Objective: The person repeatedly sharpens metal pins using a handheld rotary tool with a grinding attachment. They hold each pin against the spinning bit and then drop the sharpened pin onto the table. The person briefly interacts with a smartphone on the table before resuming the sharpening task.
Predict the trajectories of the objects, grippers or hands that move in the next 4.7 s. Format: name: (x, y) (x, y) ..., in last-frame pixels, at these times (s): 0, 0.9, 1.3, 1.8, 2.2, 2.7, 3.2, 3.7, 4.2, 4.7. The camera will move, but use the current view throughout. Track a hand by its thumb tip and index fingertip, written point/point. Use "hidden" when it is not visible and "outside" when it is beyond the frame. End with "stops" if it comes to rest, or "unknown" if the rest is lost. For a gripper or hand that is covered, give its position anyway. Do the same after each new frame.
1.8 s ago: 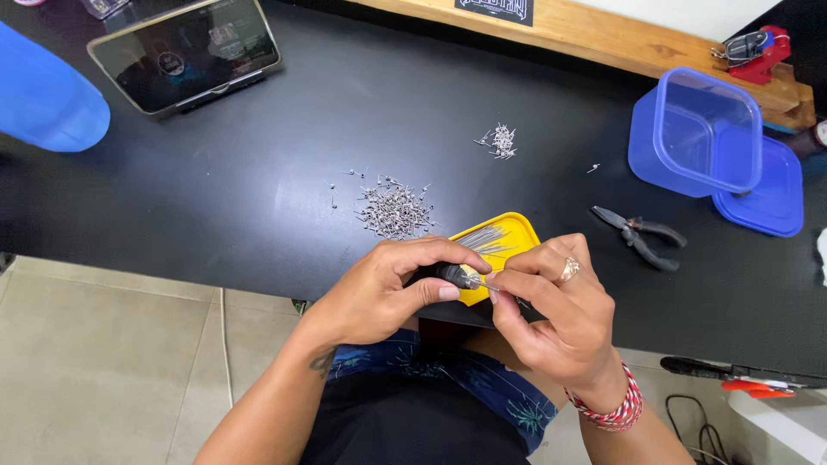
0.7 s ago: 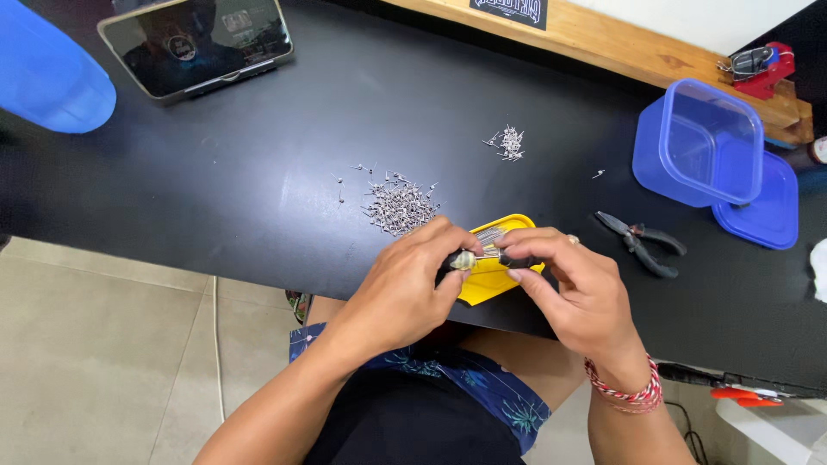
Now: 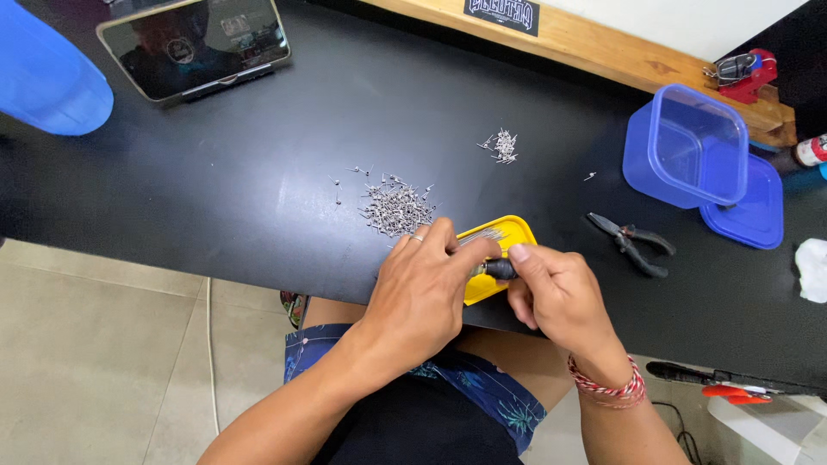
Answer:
black-handled tool with pale yellow tip: (464, 266) (475, 263) (472, 258) (410, 214) (395, 224) (421, 240) (458, 261) (464, 270) (445, 266) (457, 271)
black cylindrical hand tool: (501, 269) (502, 264) (509, 258) (534, 295) (528, 270) (511, 261) (543, 289) (537, 302) (509, 276) (494, 269)
thin metal pin: hidden hidden hidden hidden (483, 252) (470, 250) (496, 274) (496, 285) (476, 265) (480, 273)
left hand: (463, 270)/(491, 256) (463, 263)/(496, 249) (461, 266)/(481, 250) (436, 220)/(403, 218) (422, 223)/(412, 216) (445, 255)/(444, 222) (463, 275)/(484, 253) (469, 280)/(496, 266) (452, 273)/(474, 255) (466, 279)/(474, 261)
right hand: (515, 247)/(506, 300) (511, 248)/(515, 302) (507, 255)/(503, 265) (511, 298)/(512, 279) (505, 258)/(502, 258) (493, 250)/(494, 252) (511, 276)/(518, 281) (501, 286)/(499, 286) (486, 283)/(494, 266) (503, 277)/(495, 274)

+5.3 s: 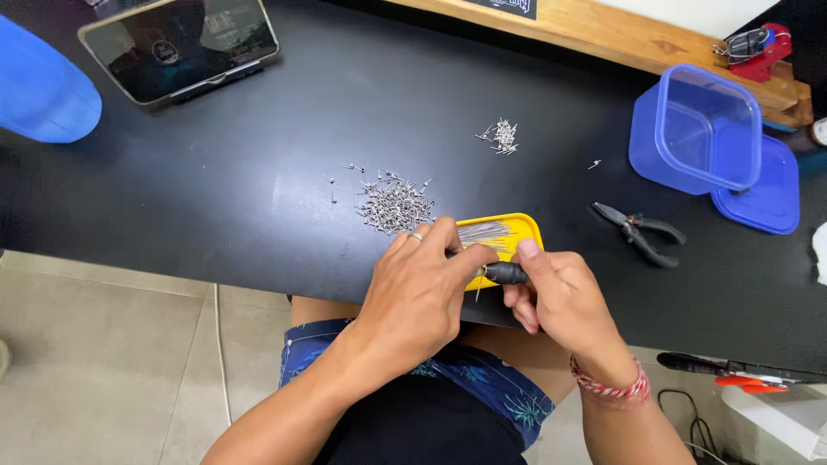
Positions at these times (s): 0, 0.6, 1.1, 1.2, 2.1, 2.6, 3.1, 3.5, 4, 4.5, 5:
black-handled tool with pale yellow tip: (466, 264) (477, 262) (477, 260) (474, 258) (403, 231) (452, 271) (442, 269) (435, 260) (455, 271) (473, 270) (465, 261)
black cylindrical hand tool: (507, 273) (508, 261) (509, 259) (506, 260) (517, 250) (540, 298) (527, 300) (508, 267) (498, 271) (500, 271) (502, 262)
thin metal pin: (478, 291) (486, 259) (487, 257) (494, 258) hidden hidden hidden hidden hidden hidden hidden
thin metal pin: hidden hidden hidden hidden (477, 243) (492, 289) (483, 268) (464, 262) (475, 292) (478, 285) (482, 263)
left hand: (467, 270)/(489, 266) (470, 258)/(489, 256) (471, 258)/(490, 253) (470, 267)/(483, 250) (435, 241)/(429, 216) (456, 281)/(482, 261) (466, 287)/(462, 258) (448, 271)/(462, 249) (458, 284)/(467, 266) (459, 269)/(481, 266) (461, 262)/(482, 262)
right hand: (528, 238)/(511, 305) (494, 274)/(507, 254) (502, 270)/(512, 248) (515, 253)/(510, 265) (501, 241)/(502, 246) (510, 295)/(509, 297) (496, 294)/(484, 279) (503, 282)/(505, 264) (497, 275)/(502, 257) (519, 248)/(508, 307) (502, 262)/(503, 243)

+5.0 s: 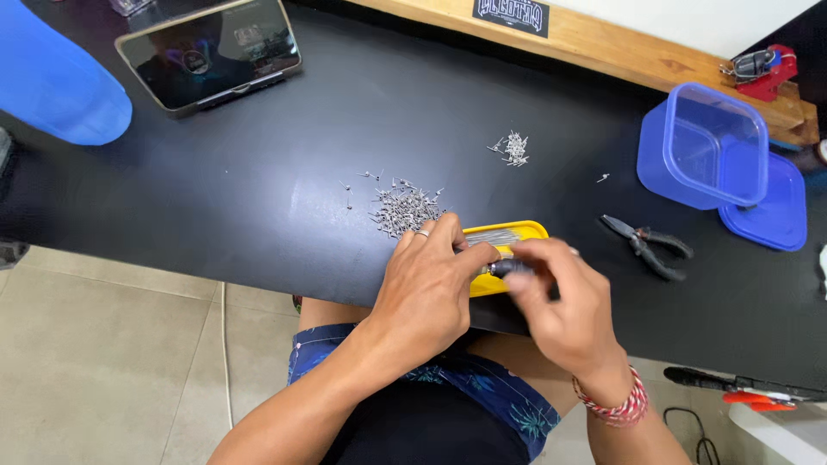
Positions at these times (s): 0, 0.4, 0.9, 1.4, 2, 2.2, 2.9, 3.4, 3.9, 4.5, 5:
black-handled tool with pale yellow tip: (476, 267) (470, 260) (462, 250) (400, 224) (435, 247) (443, 245) (473, 266) (453, 266) (463, 267) (468, 271) (470, 271)
black cylindrical hand tool: (512, 269) (510, 266) (569, 244) hidden hidden hidden (544, 293) (512, 293) (528, 271) (507, 271) (511, 269)
thin metal pin: hidden hidden hidden (486, 248) (493, 247) (498, 250) (510, 284) (482, 269) (481, 272) (489, 278) (489, 271)
left hand: (472, 268)/(493, 268) (473, 266)/(499, 261) (482, 265)/(485, 238) (422, 230)/(402, 217) (464, 262)/(463, 223) (465, 260)/(465, 227) (476, 276)/(503, 261) (462, 272)/(480, 261) (461, 280)/(481, 261) (473, 284)/(483, 269) (463, 284)/(476, 263)
right hand: (513, 268)/(513, 250) (525, 250)/(513, 269) (561, 257)/(573, 240) (503, 270)/(504, 250) (513, 249)/(513, 254) (519, 248)/(520, 253) (523, 289)/(513, 283) (492, 289)/(487, 275) (515, 279)/(501, 268) (501, 281)/(496, 273) (512, 283)/(507, 259)

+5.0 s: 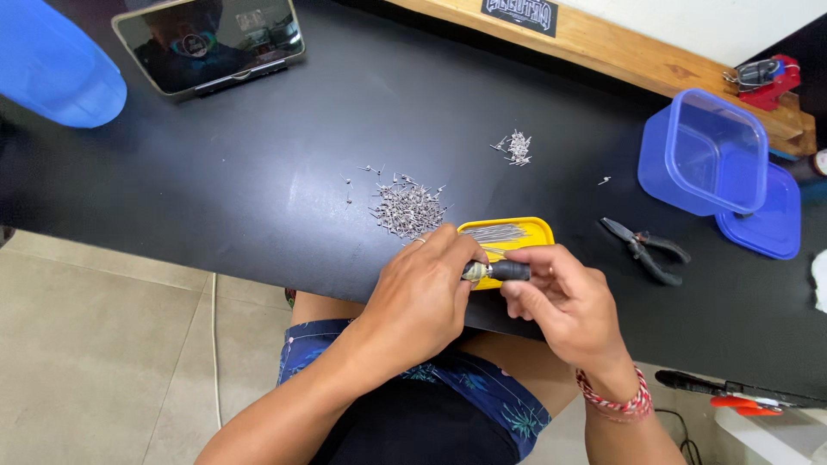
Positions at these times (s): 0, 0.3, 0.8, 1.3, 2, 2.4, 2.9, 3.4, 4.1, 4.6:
black-handled tool with pale yellow tip: (470, 271) (488, 275) (486, 266) (484, 262) (411, 217) (416, 232) (474, 274) (461, 273) (466, 269) (472, 275)
black cylindrical hand tool: (512, 270) (513, 278) (516, 266) (515, 263) (568, 265) (561, 283) (550, 311) (542, 311) (519, 269) (514, 278)
thin metal pin: (490, 271) (490, 295) (494, 265) (494, 261) hidden hidden hidden hidden hidden hidden
thin metal pin: hidden hidden hidden hidden (511, 254) (490, 245) (510, 289) (502, 275) (487, 276) (493, 302)
left hand: (463, 284)/(477, 263) (475, 273)/(499, 270) (474, 262)/(497, 263) (468, 267)/(494, 257) (431, 231)/(392, 233) (451, 245)/(444, 217) (481, 284)/(509, 270) (487, 293)/(483, 267) (476, 286)/(486, 266) (478, 292)/(485, 270)
right hand: (513, 285)/(508, 260) (538, 253)/(523, 307) (506, 274)/(516, 244) (506, 273)/(514, 251) (534, 256)/(533, 253) (515, 248)/(515, 252) (522, 290)/(528, 295) (512, 290)/(504, 285) (519, 283)/(515, 271) (516, 293)/(516, 263)

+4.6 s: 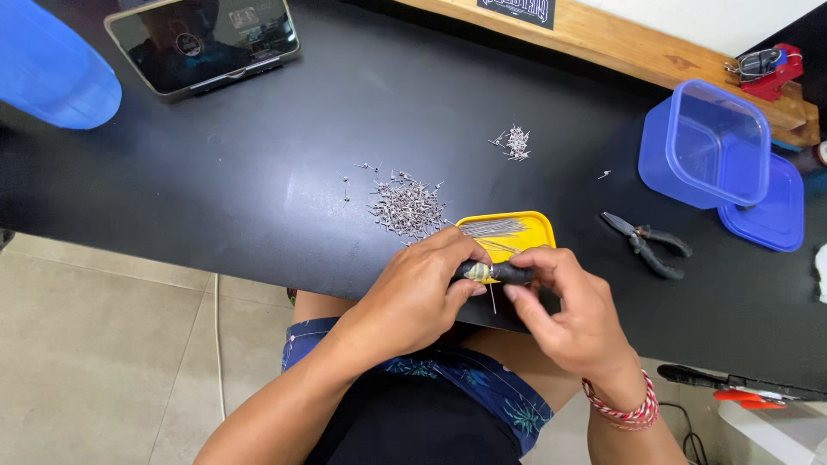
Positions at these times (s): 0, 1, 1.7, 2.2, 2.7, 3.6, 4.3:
black-handled tool with pale yellow tip: (470, 270) (477, 262) (476, 257) (398, 218) (462, 259) (451, 260) (472, 274)
black cylindrical hand tool: (513, 273) (514, 262) (543, 256) (537, 265) (561, 286) (516, 294) (515, 275)
thin metal pin: (492, 297) (492, 260) (511, 254) hidden hidden hidden hidden
thin metal pin: hidden hidden hidden (497, 243) (507, 273) (480, 261) (492, 299)
left hand: (476, 287)/(483, 264) (475, 268)/(487, 262) (495, 277)/(495, 245) (407, 231)/(378, 226) (478, 272)/(500, 250) (465, 268)/(478, 250) (476, 286)/(485, 268)
right hand: (516, 288)/(515, 258) (506, 270)/(516, 250) (536, 265)/(536, 242) (512, 248)/(514, 250) (527, 275)/(527, 284) (488, 291)/(489, 272) (506, 284)/(512, 257)

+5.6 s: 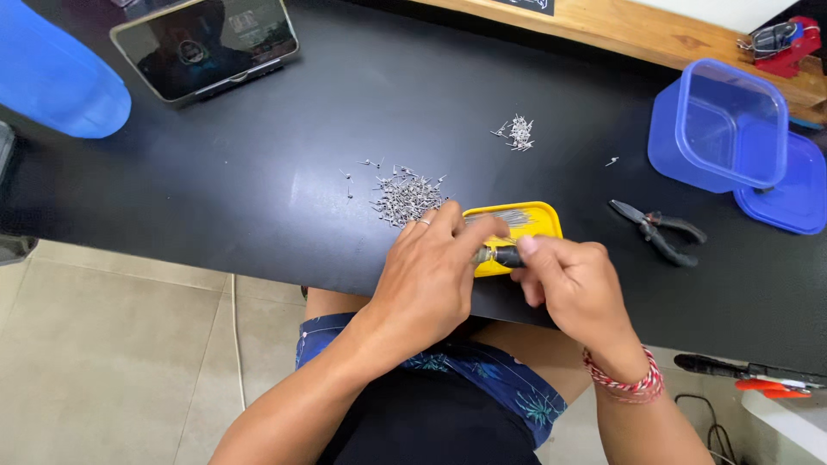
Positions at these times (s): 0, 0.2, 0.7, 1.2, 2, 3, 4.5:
black-handled tool with pale yellow tip: (478, 256) (480, 253) (451, 230) (421, 221) (483, 274) (481, 277) (496, 271)
black cylindrical hand tool: (510, 256) (516, 251) (590, 225) (578, 258) (558, 314) (524, 276) (522, 271)
thin metal pin: hidden hidden hidden (506, 236) (516, 287) (504, 280) (504, 271)
left hand: (472, 256)/(504, 238) (472, 250)/(497, 245) (481, 245)/(477, 222) (447, 223)/(439, 215) (486, 284)/(511, 266) (488, 289)/(498, 268) (483, 267)/(513, 261)
right hand: (519, 242)/(522, 296) (504, 263)/(521, 228) (584, 242)/(603, 225) (528, 238)/(528, 239) (528, 288)/(530, 292) (531, 285)/(523, 284) (536, 245)/(530, 307)

